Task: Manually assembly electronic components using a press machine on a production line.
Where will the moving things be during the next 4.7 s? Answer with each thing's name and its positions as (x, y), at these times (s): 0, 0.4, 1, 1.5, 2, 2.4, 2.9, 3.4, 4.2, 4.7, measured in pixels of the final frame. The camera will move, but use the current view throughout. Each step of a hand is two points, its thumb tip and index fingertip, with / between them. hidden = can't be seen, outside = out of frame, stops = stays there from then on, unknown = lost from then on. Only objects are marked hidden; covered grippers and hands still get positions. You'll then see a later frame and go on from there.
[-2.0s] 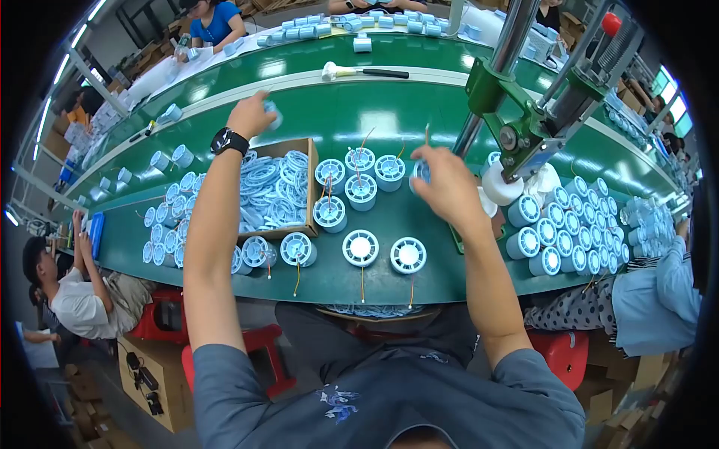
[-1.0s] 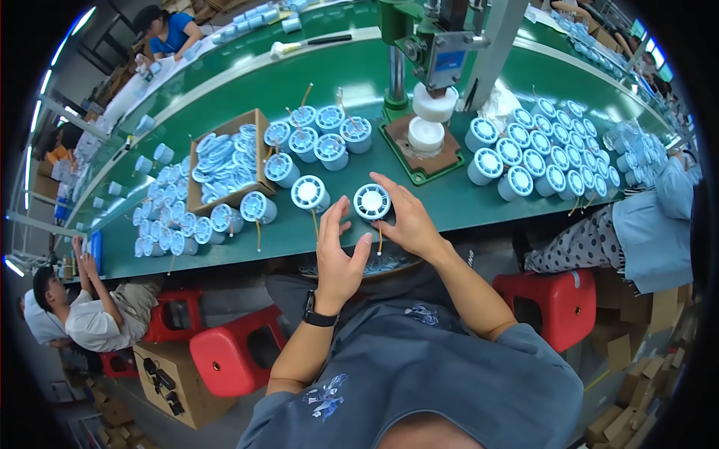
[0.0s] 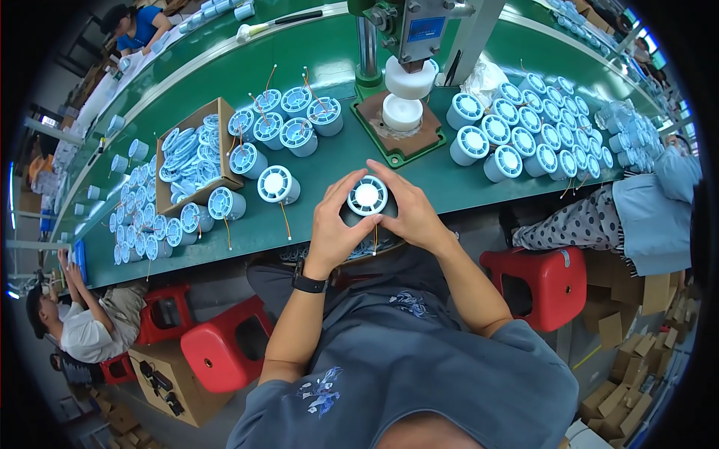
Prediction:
light blue fan housing with wire: (366, 196) (368, 196) (390, 102) (403, 105) (396, 112) (393, 119) (393, 119) (402, 114) (397, 112) (406, 103)
light blue fan housing with wire: (277, 185) (277, 185) (277, 185) (277, 185) (277, 185) (277, 185) (277, 185) (282, 182) (303, 157) (310, 170)
press lever with red knob: hidden hidden hidden hidden hidden (515, 94) outside outside outside outside
left hand: (375, 216)/(361, 172) (382, 215)/(359, 172) (404, 115)/(381, 88) (415, 112)/(397, 87) (407, 118)/(395, 91) (392, 142)/(361, 92) (375, 147)/(356, 110) (294, 200)/(254, 182) (320, 165)/(287, 139) (327, 178)/(296, 152)
right hand: (375, 219)/(369, 160) (375, 218)/(370, 161) (487, 63)/(509, 22) unknown

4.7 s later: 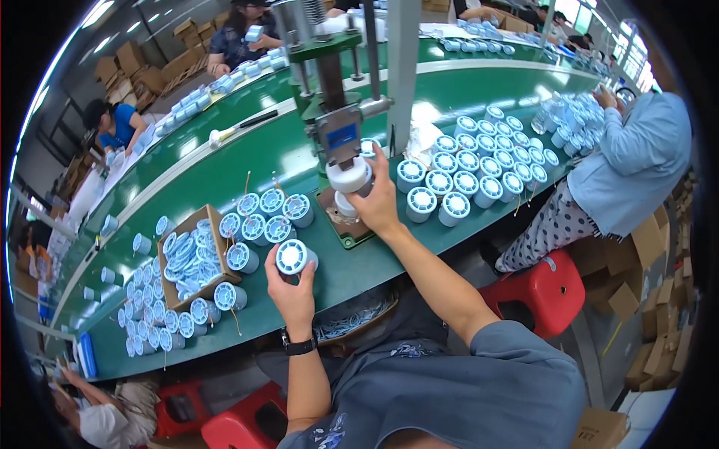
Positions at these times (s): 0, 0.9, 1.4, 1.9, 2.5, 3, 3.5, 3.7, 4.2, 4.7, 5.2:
light blue fan housing with wire: (357, 185) (505, 194) (534, 119) hidden hidden hidden hidden hidden hidden hidden hidden
light blue fan housing with wire: (294, 258) (325, 206) (307, 279) (314, 272) (306, 282) (308, 274) (306, 275) (304, 274) (305, 274) (304, 274) (323, 203)
left hand: (310, 262)/(280, 245) (336, 216)/(308, 195) (315, 289)/(288, 266) (327, 290)/(287, 264) (332, 287)/(285, 259) (334, 286)/(286, 259) (332, 287)/(288, 259) (331, 288)/(289, 259) (330, 289)/(288, 259) (329, 289)/(288, 254) (344, 218)/(321, 193)
right hand: (344, 192)/(373, 146) (487, 200)/(521, 174) (526, 117)/(536, 101) (519, 118)/(520, 107) (326, 301)/(308, 268) (334, 289)/(314, 262) (330, 289)/(305, 254) (330, 287)/(302, 253) (328, 294)/(299, 256) (342, 276)/(324, 240) (390, 254)/(382, 234)

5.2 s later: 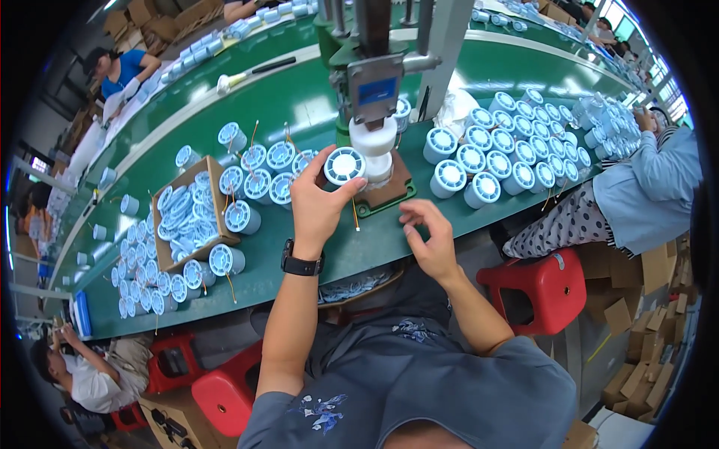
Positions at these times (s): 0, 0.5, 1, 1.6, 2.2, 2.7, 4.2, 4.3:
light blue fan housing with wire: (344, 167) (381, 157) (375, 162) (375, 162) (370, 165) (431, 181) hidden hidden
light blue fan housing with wire: (231, 137) (231, 137) (231, 137) (257, 86) (282, 236) (294, 237) hidden hidden
light blue fan housing with wire: (188, 158) (188, 158) (188, 158) (188, 158) (188, 158) (220, 140) (278, 236) (277, 242)
press lever with red knob: hidden hidden (515, 60) (521, 51) (445, 11) outside hidden hidden
left hand: (363, 183)/(338, 151) (381, 162)/(365, 137) (245, 108)/(230, 101) (266, 93)/(246, 74) (291, 229)/(265, 204) (221, 137)/(212, 124) (303, 250)/(285, 216) (311, 246)/(294, 213)
right hand: (408, 228)/(402, 206) outside (594, 39)/(571, 51) (609, 101)/(588, 31) (363, 156)/(400, 104) (407, 187)/(447, 146) (306, 245)/(301, 242) (307, 243)/(303, 240)

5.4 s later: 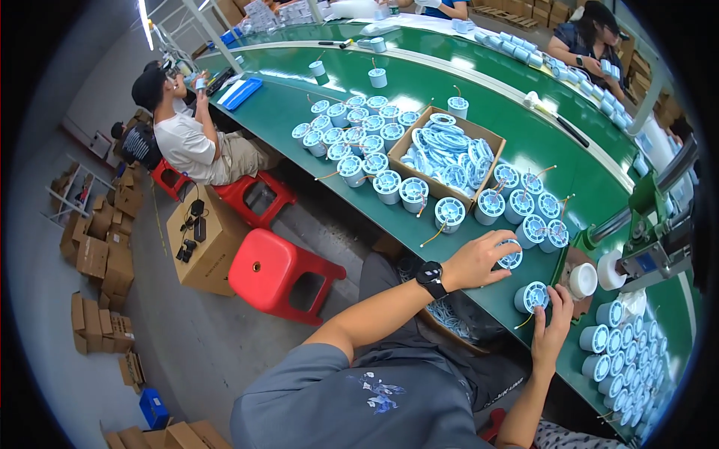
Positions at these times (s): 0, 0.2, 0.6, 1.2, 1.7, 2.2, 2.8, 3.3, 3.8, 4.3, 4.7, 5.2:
light blue fan housing with wire: (531, 297) (534, 303) (530, 290) (526, 291) (529, 276) (525, 277) (520, 277) (520, 277) (520, 277) (520, 277) (525, 281) (527, 277)
light blue fan housing with wire: (508, 255) (502, 259) (493, 252) stops
small white round cap: hidden hidden hidden hidden hidden hidden hidden (447, 159) (495, 250) (494, 251) (495, 256) (499, 255)
small white round cap: hidden hidden hidden hidden hidden hidden hidden (558, 269) (538, 315) (542, 297) (531, 279) (528, 273)
left hand: (507, 275)/(518, 252) (497, 279)/(510, 256) (486, 273)/(501, 248) (511, 301)/(543, 278) (520, 290)/(543, 272) (421, 157)/(421, 154) (429, 146)/(433, 140) (442, 174)/(449, 150) (482, 255)/(492, 237) (481, 256)/(492, 239) (484, 264)/(499, 243) (490, 274)/(502, 235)
right hand: (538, 310)/(551, 290) (533, 315)/(546, 295) (519, 313)/(535, 284) (517, 313)/(541, 287) (544, 294)/(570, 266) (446, 173)/(436, 170) (459, 164)/(451, 152) (548, 280)/(555, 257) (529, 322)/(540, 305) (530, 308)/(544, 289) (521, 290)/(530, 272) (520, 293)/(538, 260)

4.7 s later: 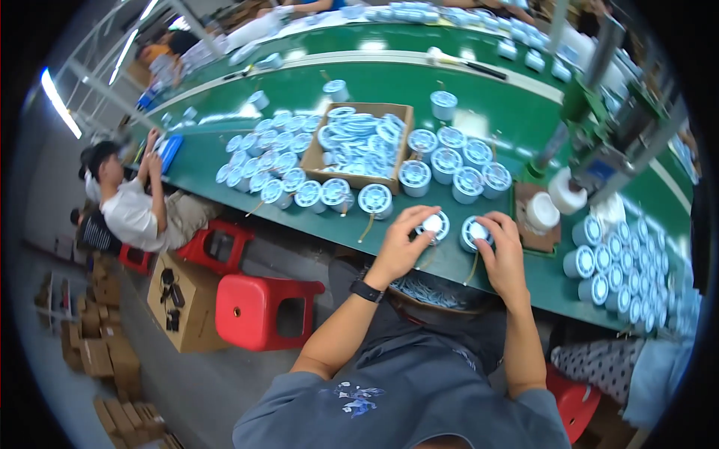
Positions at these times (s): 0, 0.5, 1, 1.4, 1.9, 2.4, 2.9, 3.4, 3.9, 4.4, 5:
light blue fan housing with wire: (444, 104) (444, 104) (444, 104) (439, 87) (434, 72) (288, 180) (198, 187) (223, 162) stops
light blue fan housing with wire: (336, 90) (336, 90) (336, 90) (336, 90) (336, 90) (336, 90) (336, 90) (336, 90) (336, 90) (336, 90) (241, 135)
left hand: (428, 234)/(434, 208) (437, 242)/(433, 199) (404, 211)/(401, 173) (346, 157)/(343, 146) (341, 153)/(345, 141) (315, 156)/(317, 138) (218, 180)/(200, 177) (229, 154)/(222, 154) (213, 154)/(225, 157) (280, 72)/(281, 76) (423, 95)/(413, 80)
right hand: (476, 245)/(478, 223) (477, 247)/(481, 208) (478, 240)/(480, 201) (448, 98)/(447, 83) (439, 76)/(434, 56) (330, 184)/(298, 158) (295, 238)/(256, 208) (435, 228)/(424, 197) (480, 179)/(470, 152) (522, 222)/(517, 214) (509, 232)/(504, 227)

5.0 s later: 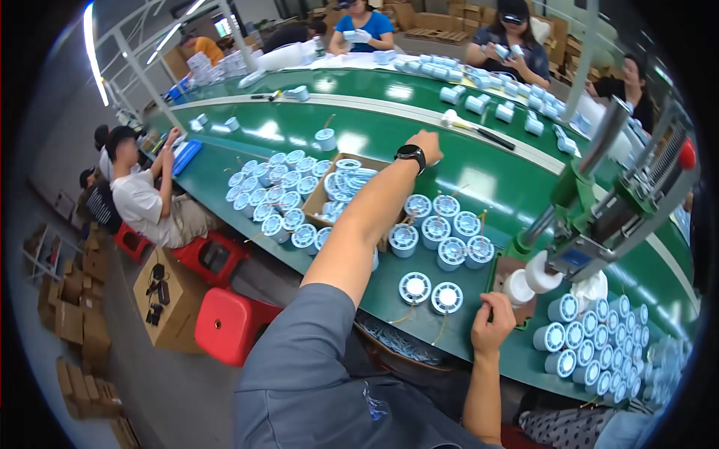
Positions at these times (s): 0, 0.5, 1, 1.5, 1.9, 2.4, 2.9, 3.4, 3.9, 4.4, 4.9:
light blue fan housing with wire: (264, 163) (220, 174) (238, 185) (238, 193) (241, 192) (239, 194) (237, 192) (235, 190) hidden hidden hidden
left hand: (438, 158)/(431, 141) (228, 176)/(219, 162) (241, 181)/(235, 174) (235, 184)/(235, 180) (235, 183)/(236, 180) (235, 183)/(236, 179) (239, 178)/(237, 181) (220, 185)/(217, 183) (275, 269)/(280, 272) (366, 193)/(368, 183) (397, 149)/(393, 141)
right hand: (488, 303)/(484, 298) (488, 302)/(483, 298) (510, 295)/(505, 291) (510, 296)/(506, 291) (509, 293)/(505, 289) (512, 295)/(508, 291) (512, 295)/(508, 291) (502, 296)/(499, 290) (477, 297)/(472, 292) (484, 299)/(481, 295) (481, 299)/(478, 295)

